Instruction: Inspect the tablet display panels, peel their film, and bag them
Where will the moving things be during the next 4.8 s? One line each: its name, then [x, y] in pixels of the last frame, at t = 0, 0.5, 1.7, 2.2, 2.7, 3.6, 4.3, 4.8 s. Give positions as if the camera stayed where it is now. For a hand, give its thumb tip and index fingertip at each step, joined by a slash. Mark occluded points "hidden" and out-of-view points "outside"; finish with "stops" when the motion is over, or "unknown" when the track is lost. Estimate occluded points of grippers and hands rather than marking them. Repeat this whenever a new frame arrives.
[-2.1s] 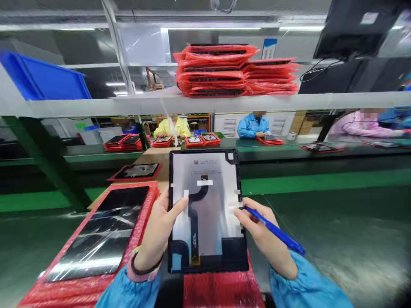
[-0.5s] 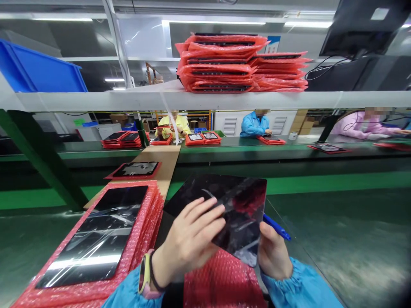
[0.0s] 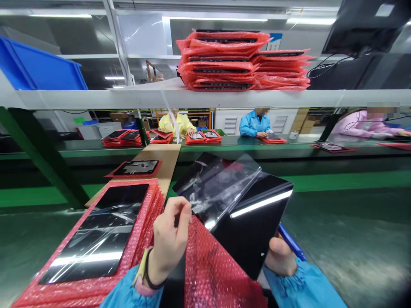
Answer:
black tablet display panel: [236, 210] [224, 210] [196, 199] [189, 215] [193, 231] [200, 234] [217, 238] [232, 242]
blue pen: [290, 241] [285, 245] [268, 249] [294, 279] [286, 263] [252, 257] [302, 267] [290, 233]
clear protective film: [218, 188] [198, 184] [177, 176] [173, 183] [183, 202] [195, 221] [217, 238] [238, 242]
left hand: [189, 206]/[190, 209] [166, 189]/[170, 188] [143, 185]/[146, 184] [139, 187]/[141, 188] [149, 190]/[147, 193] [157, 201]/[167, 203] [184, 229]/[192, 234] [206, 247]/[151, 214]
right hand: [271, 233]/[248, 199] [257, 230]/[240, 203] [231, 231]/[225, 206] [240, 243]/[224, 253] [242, 236]/[230, 242] [219, 251]/[228, 199] [262, 243]/[272, 257] [262, 209]/[274, 209]

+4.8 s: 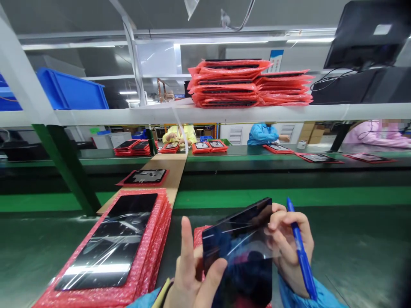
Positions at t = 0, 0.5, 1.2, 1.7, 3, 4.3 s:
black tablet display panel: [241, 257] [248, 255] [236, 258] [239, 264] [233, 291] [232, 297]
blue pen: [301, 250] [293, 237] [278, 221] [287, 224] [266, 245] [261, 266]
clear protective film: [247, 257] [260, 258] [265, 268] [275, 276] [231, 277] [235, 293]
left hand: [215, 260]/[162, 224] [228, 285]/[204, 229] [200, 223]/[205, 204] [201, 213]/[199, 196] [195, 240]/[190, 226] [224, 265]/[221, 250]
right hand: [271, 223]/[283, 223] [267, 220]/[278, 216] [257, 212]/[264, 207] [261, 213]/[268, 205] [244, 233]/[252, 232] [244, 253]/[247, 246]

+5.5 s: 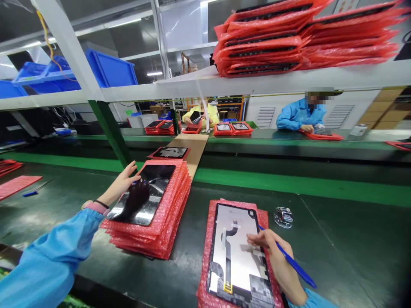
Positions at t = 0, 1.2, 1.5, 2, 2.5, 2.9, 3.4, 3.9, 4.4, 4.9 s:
blue pen: [289, 259] [285, 229] [308, 248] [279, 260] [274, 253] [272, 257] [265, 248] [278, 252] [284, 252] [285, 252]
left hand: [141, 174]/[137, 162] [235, 260]/[248, 249] [248, 261]/[260, 250] [250, 263]/[261, 250] [250, 264]/[262, 253] [249, 262]/[263, 252] [248, 260]/[261, 254] [245, 254]/[253, 251] [260, 248]/[260, 253] [264, 255]/[260, 252]
right hand: [264, 231]/[259, 239] [278, 219]/[277, 212] [297, 230]/[294, 228] [265, 248]/[274, 249] [267, 250]/[271, 244] [268, 250]/[268, 244] [267, 245]/[262, 237] [266, 244]/[274, 240] [268, 239]/[280, 240] [268, 241]/[280, 242]

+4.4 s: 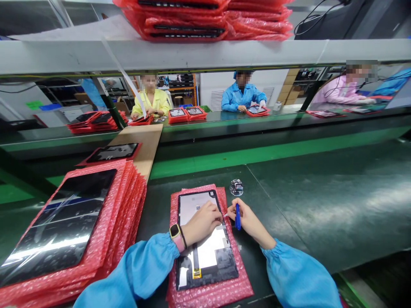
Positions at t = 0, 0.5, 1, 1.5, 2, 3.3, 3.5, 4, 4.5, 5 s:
blue pen: [238, 217] [238, 218] [239, 218] [239, 217] [239, 219] [242, 224] [251, 234] [249, 252] [241, 239] [226, 236]
left hand: [221, 221]/[221, 225] [224, 226]/[220, 225] [222, 222]/[220, 225] [222, 223]/[221, 224] [225, 223]/[222, 224] [215, 216]/[214, 218] [213, 210]/[213, 211] [216, 206]/[216, 210] [212, 213]/[214, 215] [201, 209]/[208, 209]
right hand: [224, 212]/[234, 209] [225, 214]/[234, 210] [226, 214]/[235, 211] [225, 213]/[235, 210] [225, 215]/[234, 211] [233, 219]/[239, 216] [243, 230]/[247, 226] [245, 246]/[245, 243] [235, 227]/[238, 229] [227, 226]/[219, 226]

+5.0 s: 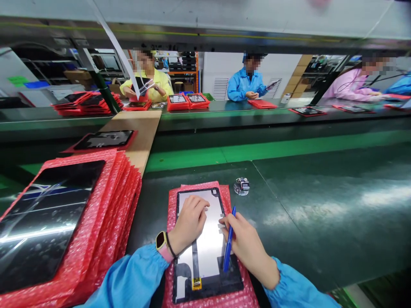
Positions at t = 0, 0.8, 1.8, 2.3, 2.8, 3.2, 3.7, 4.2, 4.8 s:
blue pen: [229, 240] [221, 235] [254, 237] [252, 239] [247, 245] stops
long white tape strip: [122, 53] [122, 53] [122, 53] [122, 53] [124, 50] [104, 20] [102, 14] [107, 16] [106, 18]
left hand: [203, 209]/[210, 210] [199, 214]/[209, 204] [198, 213]/[209, 203] [112, 123]/[109, 133] [139, 90]/[141, 92] [128, 85]/[130, 93] [110, 86]/[115, 90] [107, 77]/[111, 86] [110, 89]/[117, 97]
right hand: [231, 229]/[223, 229] [230, 229]/[218, 231] [246, 244]/[249, 248] unknown

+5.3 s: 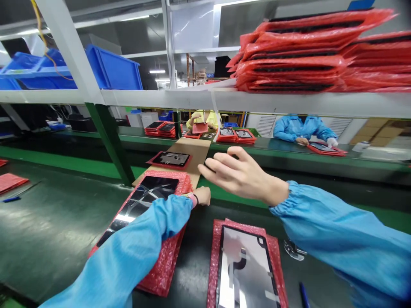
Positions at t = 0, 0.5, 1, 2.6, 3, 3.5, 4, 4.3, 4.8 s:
left hand: [217, 178]/[216, 174] [230, 205]/[229, 206] [249, 220]/[249, 210] unknown
right hand: [213, 175]/[201, 172] [233, 206]/[230, 208] [254, 223]/[254, 228] [237, 127]/[235, 129] [224, 127]/[221, 130] [217, 127]/[217, 132] [214, 125]/[216, 129] stops

